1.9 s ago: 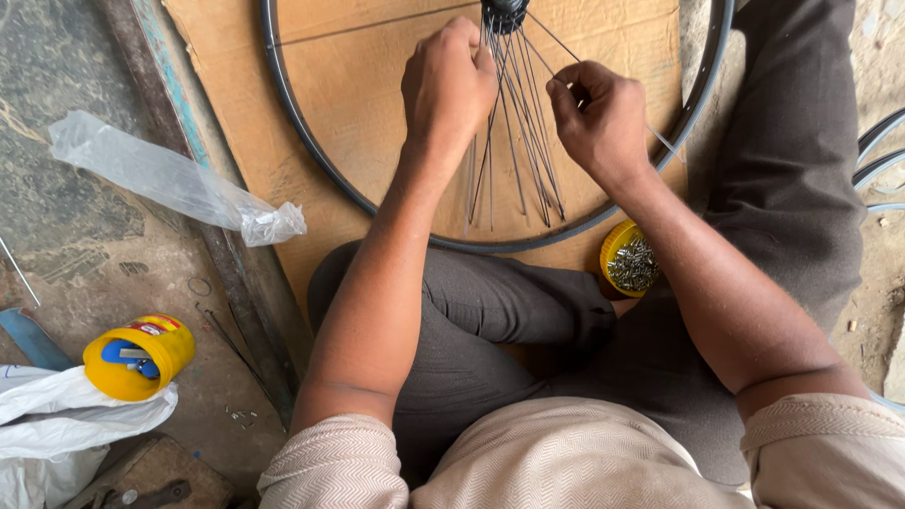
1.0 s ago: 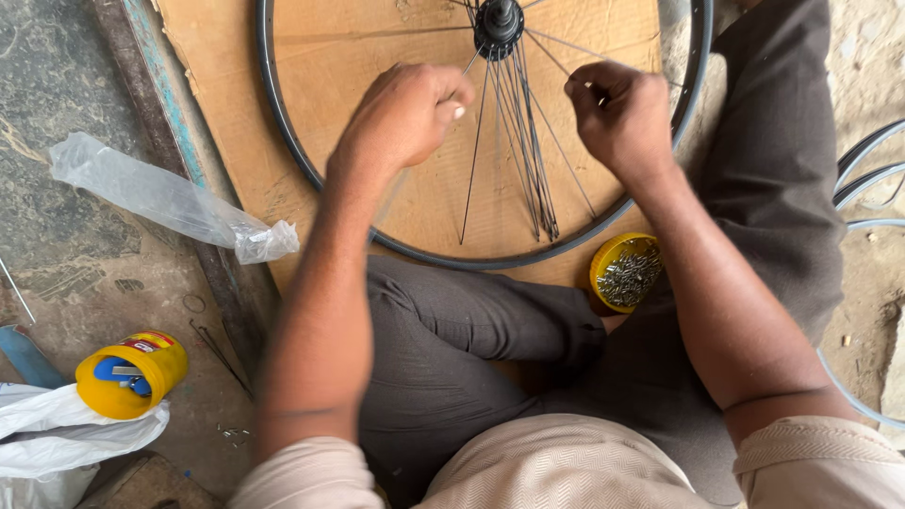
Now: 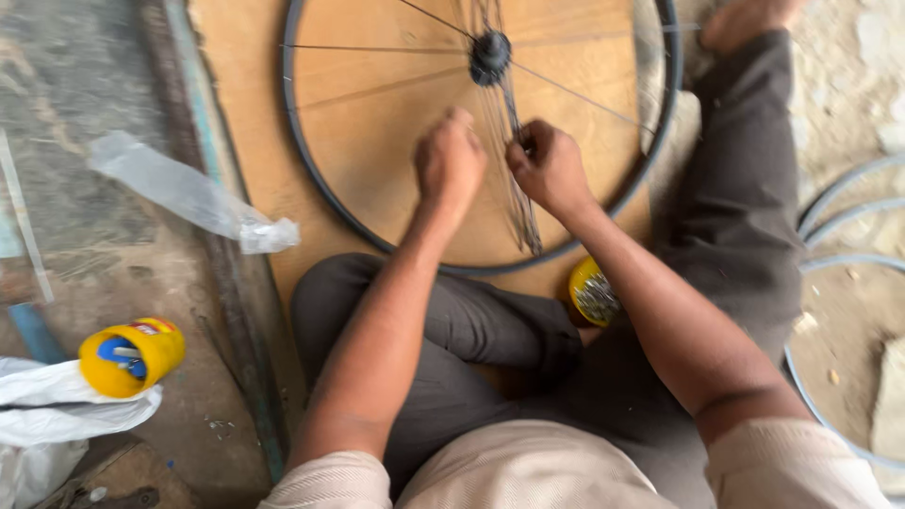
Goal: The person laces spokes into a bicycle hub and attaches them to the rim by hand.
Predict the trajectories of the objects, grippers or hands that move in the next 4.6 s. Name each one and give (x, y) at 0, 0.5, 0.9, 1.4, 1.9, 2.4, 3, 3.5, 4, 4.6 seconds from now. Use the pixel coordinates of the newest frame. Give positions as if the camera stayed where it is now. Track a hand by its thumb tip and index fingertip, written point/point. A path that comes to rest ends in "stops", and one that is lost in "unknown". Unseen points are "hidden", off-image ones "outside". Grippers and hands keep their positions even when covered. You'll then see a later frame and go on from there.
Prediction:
black bicycle rim: (481, 82) (481, 82) (481, 82) (481, 82) (481, 82) (481, 82) (481, 82) (481, 82) (481, 82) (530, 96)
black hub with spokes: (489, 57) (488, 56) (485, 60) (492, 55) (484, 50) (500, 56) (504, 65) (487, 72) (482, 68) (517, 83)
left hand: (467, 129)/(467, 123) (519, 113)/(516, 109) (513, 117)/(515, 120) (501, 111)/(502, 119) (491, 105)/(489, 108) (499, 112)/(494, 115) (508, 140)/(530, 117) (518, 171)/(529, 136) (557, 176)/(558, 168) (515, 218)/(520, 207)
right hand: (515, 145)/(522, 144) (504, 143)/(503, 153) (527, 135)/(530, 128) (550, 137)/(559, 134) (506, 152)/(525, 106) (520, 170)/(522, 139) (494, 236)/(483, 235) (556, 224)/(551, 217) (609, 217)/(638, 241) (724, 132)/(718, 148)

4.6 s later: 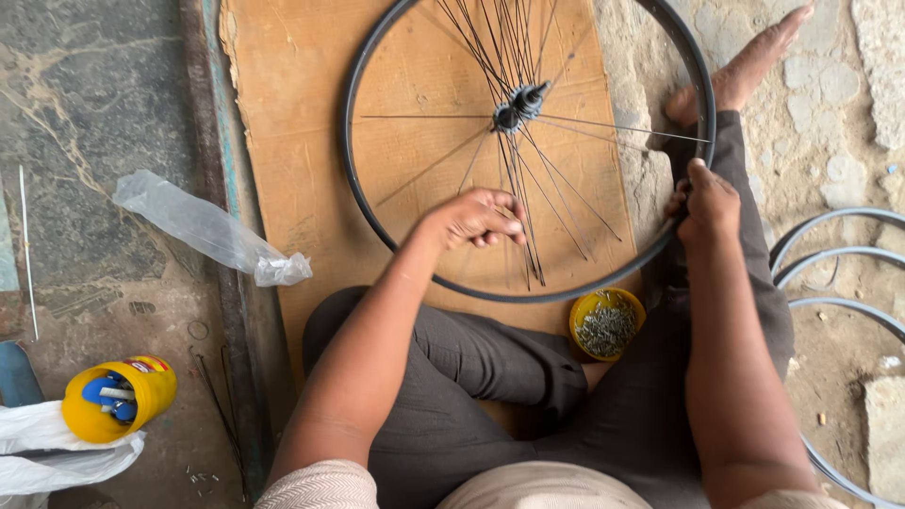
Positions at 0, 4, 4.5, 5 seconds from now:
black bicycle rim: (527, 124) (470, 174) (421, 163) (436, 121)
black hub with spokes: (519, 109) hidden hidden (486, 104)
left hand: (517, 229)/(521, 220) (558, 205)/(567, 228) (554, 184)/(569, 196) (560, 177)/(575, 189)
right hand: (695, 161)/(690, 176) (701, 189)/(689, 194) (607, 299)/(603, 287) (592, 309)/(587, 305)

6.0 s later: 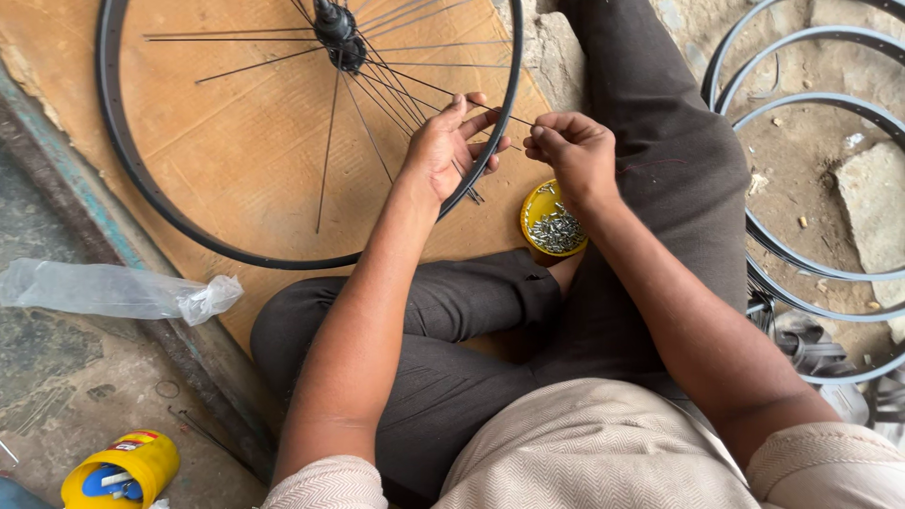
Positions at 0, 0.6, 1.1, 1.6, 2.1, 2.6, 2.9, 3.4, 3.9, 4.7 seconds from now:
black bicycle rim: (310, 78) (312, 79) (299, 110) (310, 121) (320, 125) (321, 127) (324, 127) (321, 127) (324, 129) (325, 121)
black hub with spokes: (339, 34) (343, 33) (349, 66) (376, 101) (377, 110) (377, 113) (380, 112) (384, 110) (388, 111) (354, 107)
silver spoke nipple: hidden hidden hidden hidden (488, 204) (486, 206) (488, 205) (485, 203) (484, 205) (460, 213)
left hand: (458, 93)/(480, 101) (461, 93)/(484, 101) (459, 92)/(482, 98) (462, 97)/(485, 101) (463, 95)/(491, 96) (463, 94)/(491, 95) (463, 94)/(491, 95) (464, 94)/(490, 94) (465, 96)/(490, 99) (446, 109)/(473, 116)
right hand: (539, 125)/(538, 124) (545, 110)/(545, 105) (554, 165)/(548, 174) (541, 232)/(544, 226) (495, 199)/(490, 195) (494, 205)/(490, 201) (495, 202)/(488, 199) (494, 191)/(485, 205) (472, 216)/(474, 216) (472, 155)/(458, 135)

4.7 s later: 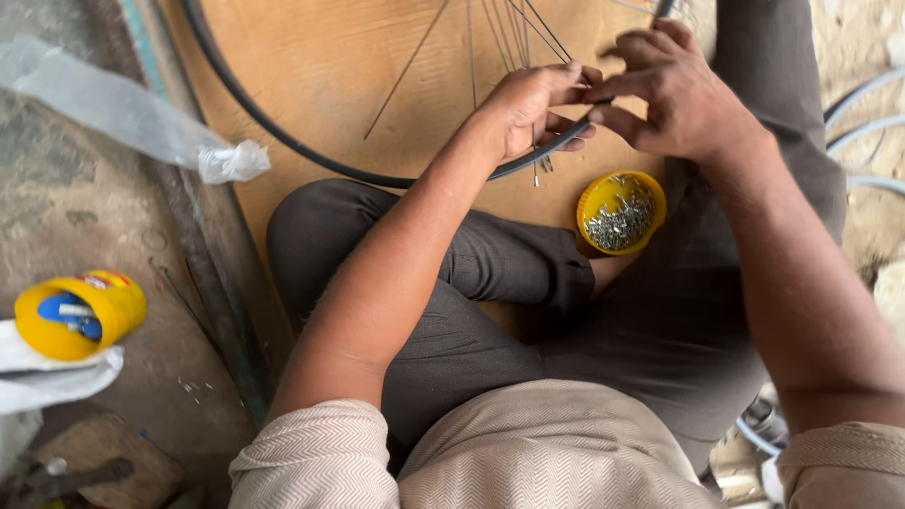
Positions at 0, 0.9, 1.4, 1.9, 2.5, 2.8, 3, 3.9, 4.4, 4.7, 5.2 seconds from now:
black bicycle rim: (428, 31) (478, 29) (490, 46) (487, 33) outside stops
black hub with spokes: (488, 21) (490, 24) (490, 24) outside outside outside outside outside outside (481, 56) (474, 79)
left hand: (572, 64)/(594, 84) (454, 215)/(474, 197) (460, 233)/(473, 209) unknown
right hand: (594, 121)/(589, 94) (549, 220)/(534, 198) (560, 221)/(539, 205) (554, 237)/(526, 210) (523, 122)/(510, 109) outside/(488, 1) outside (625, 136)/(597, 136) (609, 137)/(599, 127) (631, 195)/(624, 179) (640, 237)/(641, 234)

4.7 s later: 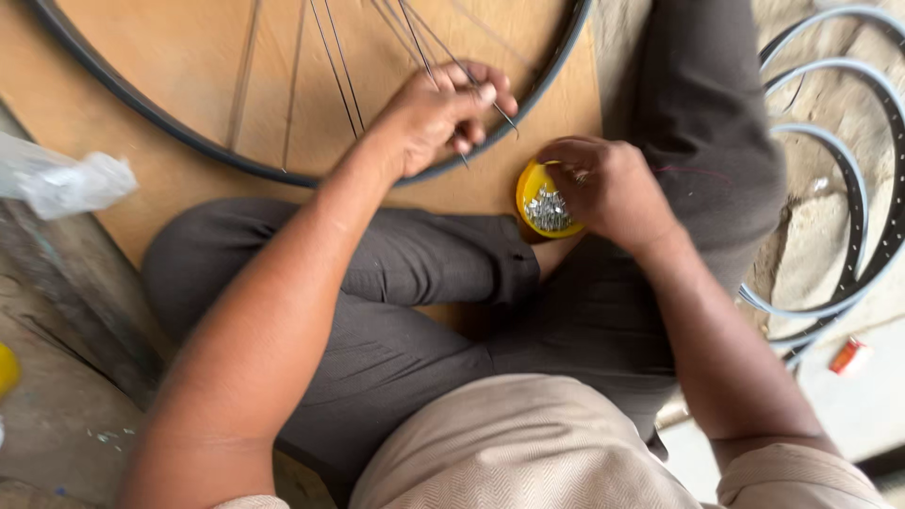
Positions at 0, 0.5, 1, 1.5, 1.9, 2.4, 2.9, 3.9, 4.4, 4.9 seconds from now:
black bicycle rim: (311, 28) (311, 28) (311, 28) outside outside outside outside outside outside outside
black hub with spokes: (368, 14) (367, 40) (364, 15) outside outside outside outside outside outside outside
silver spoke nipple: hidden hidden (550, 136) (576, 166) (562, 164) (563, 153) (569, 153) (567, 151) hidden hidden
left hand: (492, 87)/(501, 85) (492, 120)/(501, 114) (511, 111)/(520, 115) (531, 110)/(543, 122) (542, 113)/(553, 127) (541, 121)/(548, 124) (543, 120)/(549, 124) (551, 123)/(535, 112) (544, 122)/(527, 111) (548, 116)/(528, 106)
right hand: (545, 182)/(537, 164) (556, 218)/(557, 215) (565, 135)/(558, 141) (607, 142)/(594, 142) (582, 165)/(570, 155) (564, 158)/(588, 137) (569, 157)/(596, 139) (564, 150)/(594, 129) (566, 192)/(568, 181) (565, 193)/(570, 189)

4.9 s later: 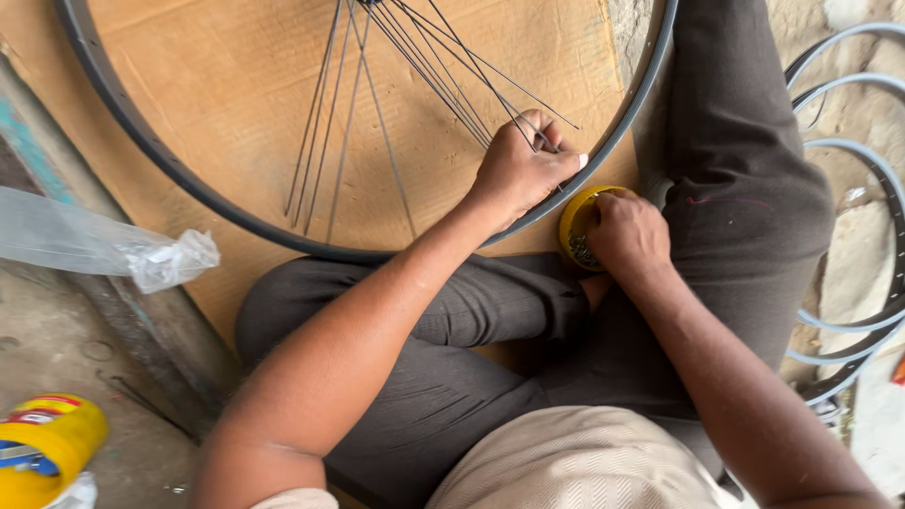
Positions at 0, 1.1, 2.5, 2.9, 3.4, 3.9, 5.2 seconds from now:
black bicycle rim: (365, 49) (414, 25) (414, 41) (419, 43) (423, 39) (419, 32) (420, 3)
black hub with spokes: (366, 3) outside outside (384, 0) outside outside outside
silver spoke nipple: hidden (465, 242) hidden hidden (484, 241) (480, 240) (474, 236)
silver spoke nipple: hidden (373, 240) (391, 250) (395, 251) (385, 245) (376, 241) (373, 240)
silver spoke nipple: hidden (586, 185) (568, 204) (570, 201) (558, 186) (561, 193) (553, 197)
left hand: (578, 154)/(557, 146) (547, 165)/(540, 174) (572, 157)/(566, 161) (571, 158)/(565, 161) (553, 149)/(541, 155) (563, 168)/(549, 167) (561, 163)/(543, 169)
right hand: (595, 218)/(599, 212) (591, 193)/(578, 182) (568, 199)/(583, 204) (567, 195)/(583, 196) (560, 198)/(563, 192) (559, 196)/(564, 188) (554, 195)/(556, 187)

